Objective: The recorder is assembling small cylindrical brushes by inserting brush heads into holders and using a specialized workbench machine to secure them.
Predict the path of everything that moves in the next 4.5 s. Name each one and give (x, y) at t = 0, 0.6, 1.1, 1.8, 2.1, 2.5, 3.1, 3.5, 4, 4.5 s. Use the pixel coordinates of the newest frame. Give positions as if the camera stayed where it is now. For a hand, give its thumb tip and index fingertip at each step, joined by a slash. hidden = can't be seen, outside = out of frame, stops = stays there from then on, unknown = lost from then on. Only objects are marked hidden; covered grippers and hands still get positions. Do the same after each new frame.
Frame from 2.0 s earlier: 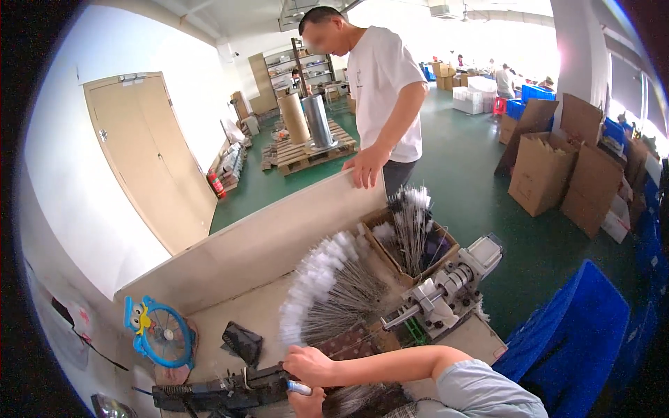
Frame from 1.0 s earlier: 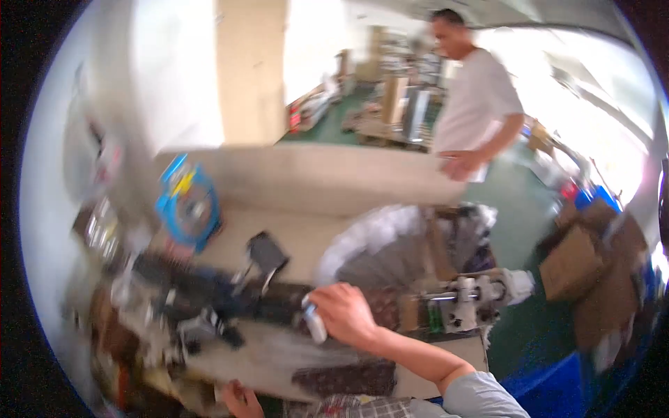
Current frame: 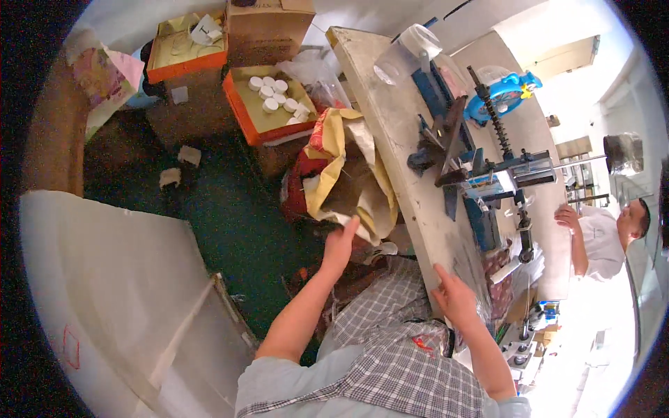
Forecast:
yellow and red paper sack: (343, 176) (327, 171) (334, 174) (343, 184) (345, 180) (345, 182) (358, 191) (376, 192) stops
left hand: (353, 218)/(359, 232) (328, 177)/(333, 172) (329, 179)/(340, 181) (340, 192)/(344, 200) (343, 196)/(345, 203) (349, 200)/(350, 204) (359, 234)/(353, 233) (374, 275)/(364, 275) (427, 281)/(420, 281) (468, 275)/(463, 276)
right hand: (436, 293)/(438, 267) (439, 294)/(445, 266) (440, 292)/(444, 266) (439, 292)/(441, 270) (437, 293)/(440, 271) (437, 294)/(440, 271) (458, 297)/(460, 282) (478, 296)/(482, 283) (482, 289)/(482, 287) (488, 303)/(486, 298)

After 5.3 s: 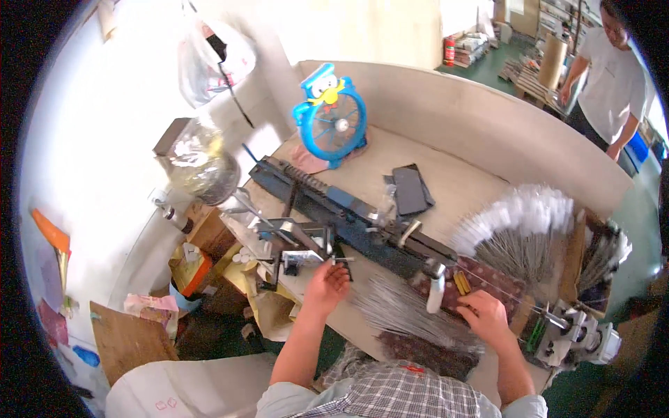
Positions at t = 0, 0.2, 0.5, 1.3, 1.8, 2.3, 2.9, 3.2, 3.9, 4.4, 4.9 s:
small yellow bristle tool: (464, 280) (464, 280) (464, 280) (464, 280) (464, 280) (464, 280) (462, 287) (498, 306) (512, 310) (482, 272) (478, 279)
white bristle tuft: hidden hidden hidden hidden (416, 295) (412, 294) (426, 298) (456, 292) (495, 283) (466, 270) (462, 270)
left hand: (327, 261)/(338, 266) (347, 256)/(356, 262) (345, 259)/(352, 262) (333, 264)/(331, 273) (412, 295)/(409, 308) (407, 297)/(406, 308) (418, 303)/(422, 307) (450, 298)/(453, 302) (490, 290)/(491, 294) (464, 275)/(466, 283) (458, 273)/(465, 284)
right hand: (460, 312)/(463, 303) (471, 314)/(473, 306) (467, 320)/(470, 312) (461, 336)/(464, 325) (457, 333)/(461, 326) (462, 332)/(465, 331) (459, 289)/(465, 283) (495, 314)/(498, 300) (509, 312)/(510, 303) (478, 272)/(478, 268) (476, 273)/(475, 267)

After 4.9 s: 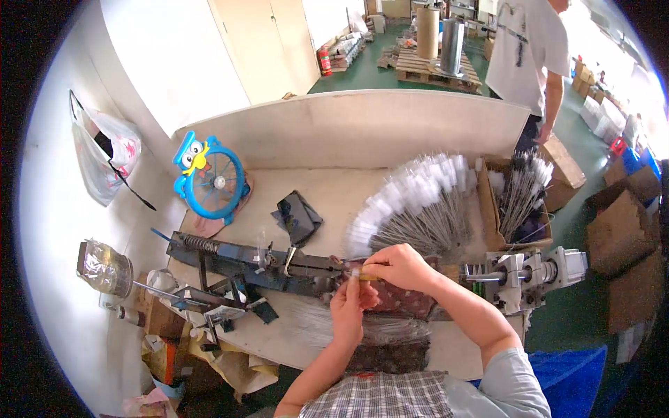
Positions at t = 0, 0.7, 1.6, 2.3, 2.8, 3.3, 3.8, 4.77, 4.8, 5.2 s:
left hand: (352, 278)/(366, 284) (357, 280)/(359, 277) (353, 279)/(353, 279) (346, 281)/(354, 278) (350, 281)/(356, 280) (353, 279)/(356, 276) stops
right hand: (367, 271)/(368, 266) (368, 285)/(363, 271) (365, 286)/(358, 270) (371, 285)/(365, 271) (366, 283)/(363, 265) (371, 283)/(369, 270) (374, 285)/(373, 273) (375, 285)/(374, 272) (375, 285)/(375, 272) (395, 283)/(396, 276)

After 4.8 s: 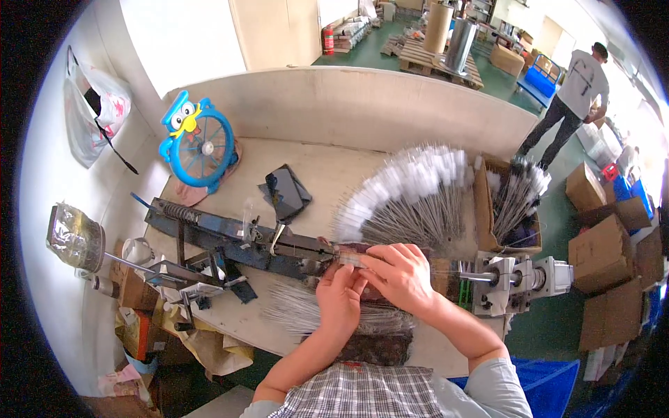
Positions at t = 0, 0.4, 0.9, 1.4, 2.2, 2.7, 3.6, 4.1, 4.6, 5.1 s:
white clamp lever handle: hidden hidden hidden (337, 290) (315, 274) (338, 288) (338, 288) (338, 288) (338, 289) (334, 283)
metal wire brush stem: hidden (374, 265) (378, 265) (407, 271) (407, 271) (429, 267) (385, 237) hidden hidden hidden
metal wire brush stem: hidden hidden hidden hidden hidden (424, 239) (455, 258) (383, 255) (411, 263) (430, 268)
white bristle tuft: (350, 259) (353, 262) (372, 262) (372, 262) (372, 262) (370, 271) (364, 210) hidden hidden hidden
left hand: (347, 266)/(347, 260) (332, 263)/(346, 258) (326, 271)/(345, 267) (166, 309)/(177, 312) (299, 260)/(323, 269) (431, 285)/(432, 272) (398, 272)/(394, 267) (366, 307)/(366, 300) (345, 286)/(334, 292) (343, 287)/(336, 285)
right hand: (366, 273)/(367, 259) (387, 273)/(388, 266) (391, 278)/(390, 270) (396, 309)/(395, 304) (419, 320)/(415, 310) (470, 265)/(460, 253) (445, 270)/(445, 265) (363, 262)/(362, 259) (342, 262)/(345, 261) (373, 275)/(367, 268)

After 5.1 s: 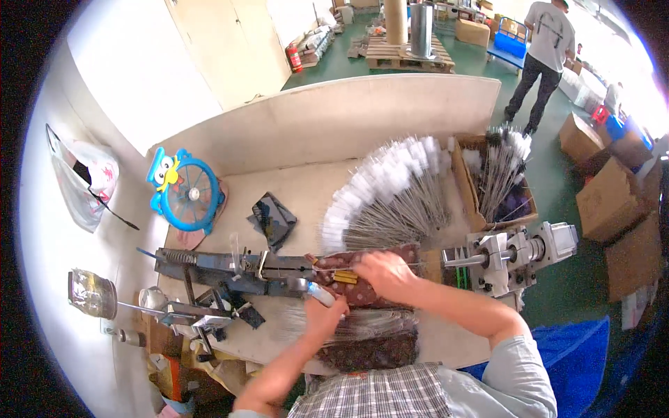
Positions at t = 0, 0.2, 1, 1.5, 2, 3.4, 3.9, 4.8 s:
small yellow bristle tool: (345, 275) (345, 275) (345, 275) (351, 279) (370, 256) (341, 272) hidden hidden
metal wire brush stem: (402, 265) (419, 265) stops
white bristle tuft: hidden hidden (248, 312) (246, 309) (333, 297) (335, 271) stops
left hand: (341, 296)/(334, 295) (334, 304)/(325, 299) (252, 319)/(257, 317) (246, 312)/(252, 312) (331, 303)/(338, 303) (322, 272)/(344, 270) (332, 274)/(334, 270) (327, 275)/(335, 271)
right hand: (368, 279)/(360, 274) (359, 248)/(353, 244) (371, 230)/(369, 223) (361, 287)/(364, 270) (392, 259)/(387, 246) (346, 268)/(344, 259) (345, 281)/(338, 267) (339, 281)/(335, 266)

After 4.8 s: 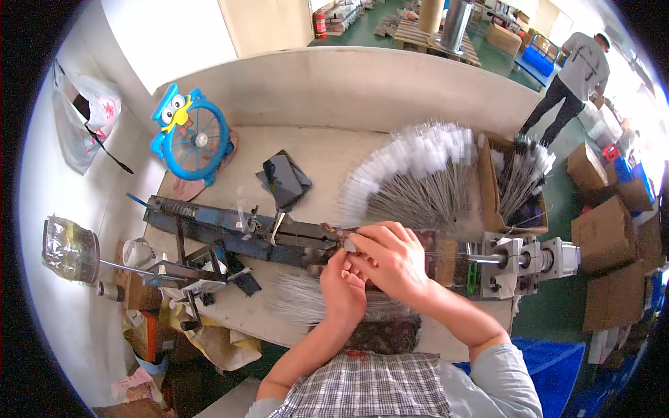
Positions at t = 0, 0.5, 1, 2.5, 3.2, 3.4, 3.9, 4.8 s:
metal wire brush stem: (445, 253) (445, 253) (445, 253) (445, 253) (445, 253) (445, 253) (376, 253) (398, 247)
left hand: (342, 249)/(350, 246) (353, 252)/(352, 245) (345, 248)/(348, 254) (350, 250)/(350, 246) (343, 248)/(346, 246) (353, 248)/(351, 251) (310, 251)/(344, 244) (215, 284)/(219, 294)
right hand: (357, 258)/(356, 241) (368, 258)/(367, 243) (361, 256)/(358, 240) (367, 258)/(364, 242) (362, 258)/(358, 242) (367, 255)/(365, 239) (386, 262)/(384, 254) (392, 301)/(393, 295)

